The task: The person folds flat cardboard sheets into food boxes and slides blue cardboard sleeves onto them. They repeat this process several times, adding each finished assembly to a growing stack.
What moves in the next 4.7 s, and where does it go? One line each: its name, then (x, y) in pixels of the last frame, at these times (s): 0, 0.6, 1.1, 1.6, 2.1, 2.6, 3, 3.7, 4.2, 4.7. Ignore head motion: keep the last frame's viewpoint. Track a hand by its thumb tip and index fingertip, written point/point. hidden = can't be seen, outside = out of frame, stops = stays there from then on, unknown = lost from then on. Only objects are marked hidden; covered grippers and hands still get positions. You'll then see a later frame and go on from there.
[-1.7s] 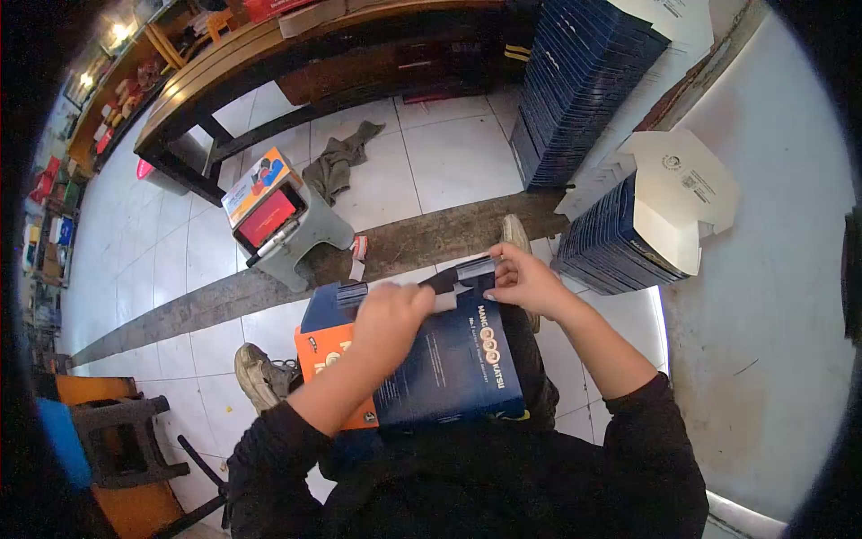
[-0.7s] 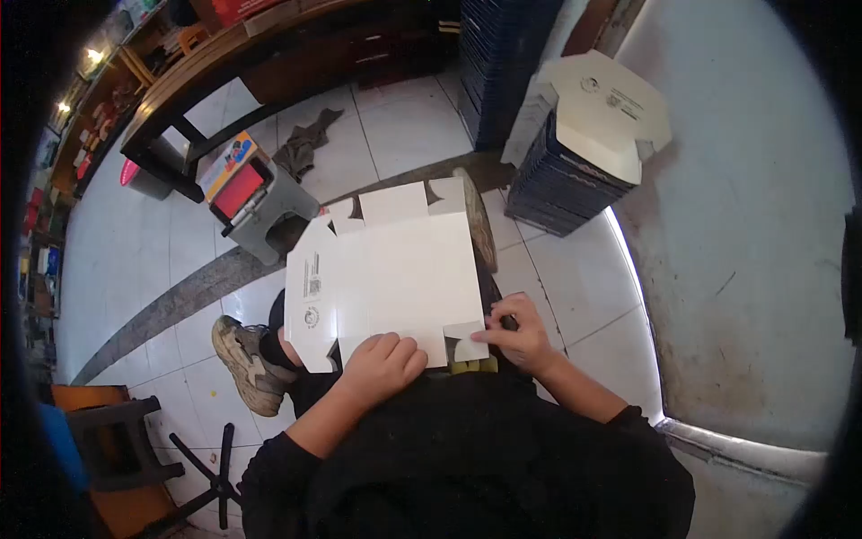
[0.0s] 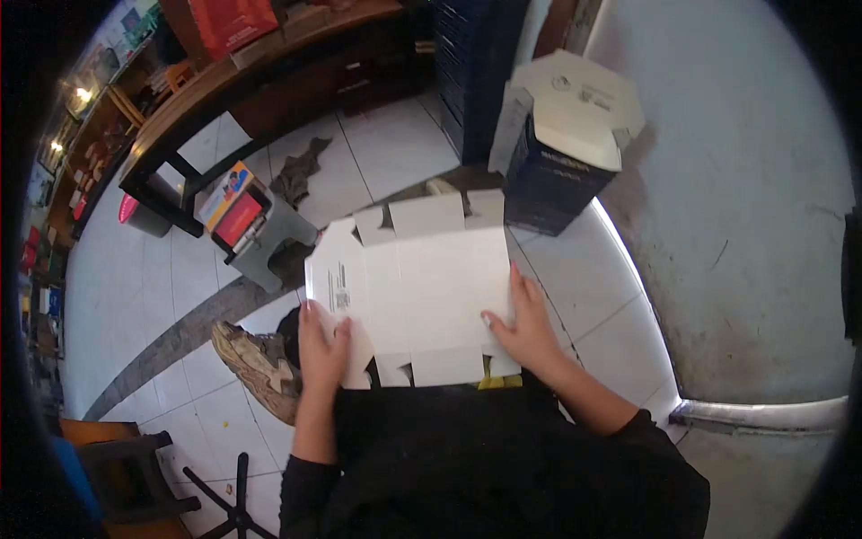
stack of flat cardboard box sheets: (408, 290) (435, 297) stops
blue and orange cardboard food box: hidden (369, 246) (292, 119) (228, 184) (311, 167) (320, 204) (362, 204) (275, 254) (288, 245) (326, 248)
left hand: (341, 322)/(315, 305) (276, 322)/(258, 313) (228, 213)/(249, 180) (272, 227)/(267, 193) (334, 259)/(339, 232) (338, 257)/(328, 232) (351, 277)/(336, 268) (296, 233)/(302, 212) (326, 243)/(339, 228) (370, 292)/(368, 256)
right hand: (490, 314)/(516, 264) (459, 218)/(453, 194) (392, 203)/(367, 196) (364, 227)/(328, 208) (359, 201)/(328, 182) (345, 229)/(337, 213) (396, 174)/(398, 133) (335, 233)/(328, 192) (366, 250)/(366, 227) (377, 271)/(354, 240)

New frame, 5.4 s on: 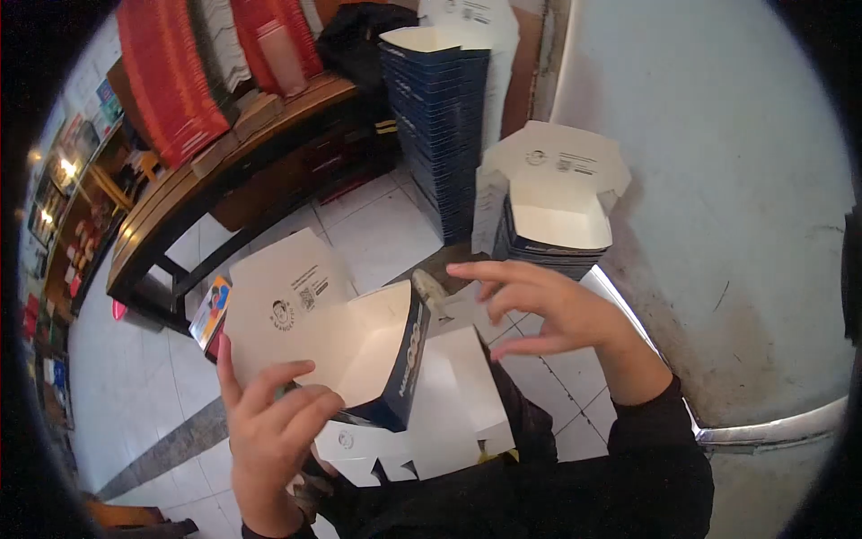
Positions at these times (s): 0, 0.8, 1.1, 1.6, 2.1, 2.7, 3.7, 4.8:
blue and orange cardboard food box: (343, 337) (625, 141) (578, 187) (570, 190) (555, 197) (545, 193) stops
blue and orange cardboard food box: hidden hidden hidden hidden hidden (403, 384) (205, 391) (316, 413)
left hand: (329, 409)/(333, 402) (475, 257)/(492, 215) (512, 260)/(522, 234) (504, 219)/(508, 188) (496, 186)/(486, 193) (404, 363)/(402, 330) (278, 417)/(272, 391) (353, 410)/(334, 373)
right hand: (502, 361)/(475, 309) (586, 227)/(599, 221) (590, 246)/(609, 241) (624, 221)/(594, 196) (606, 218)/(590, 205) (544, 309)/(546, 293) (341, 424)/(322, 425) (359, 385)/(343, 367)

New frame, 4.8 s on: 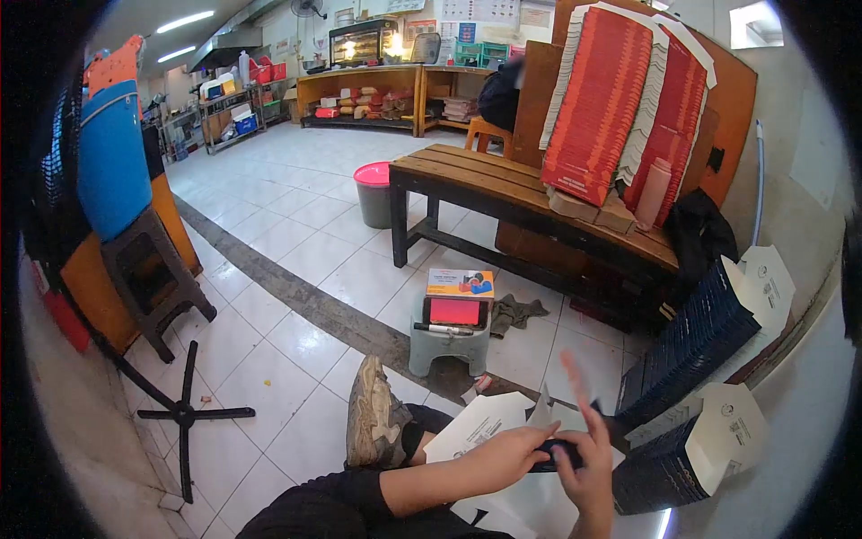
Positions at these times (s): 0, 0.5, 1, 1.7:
blue and orange cardboard food box: (519, 434) (568, 393) (563, 433) (543, 409)
left hand: (547, 456)/(559, 426) (515, 471)/(532, 462) (523, 458)/(542, 409) (550, 440)/(564, 421)
right hand: (570, 447)/(581, 430) (633, 432)/(631, 405) (586, 439)/(607, 413) (555, 454)/(578, 433)

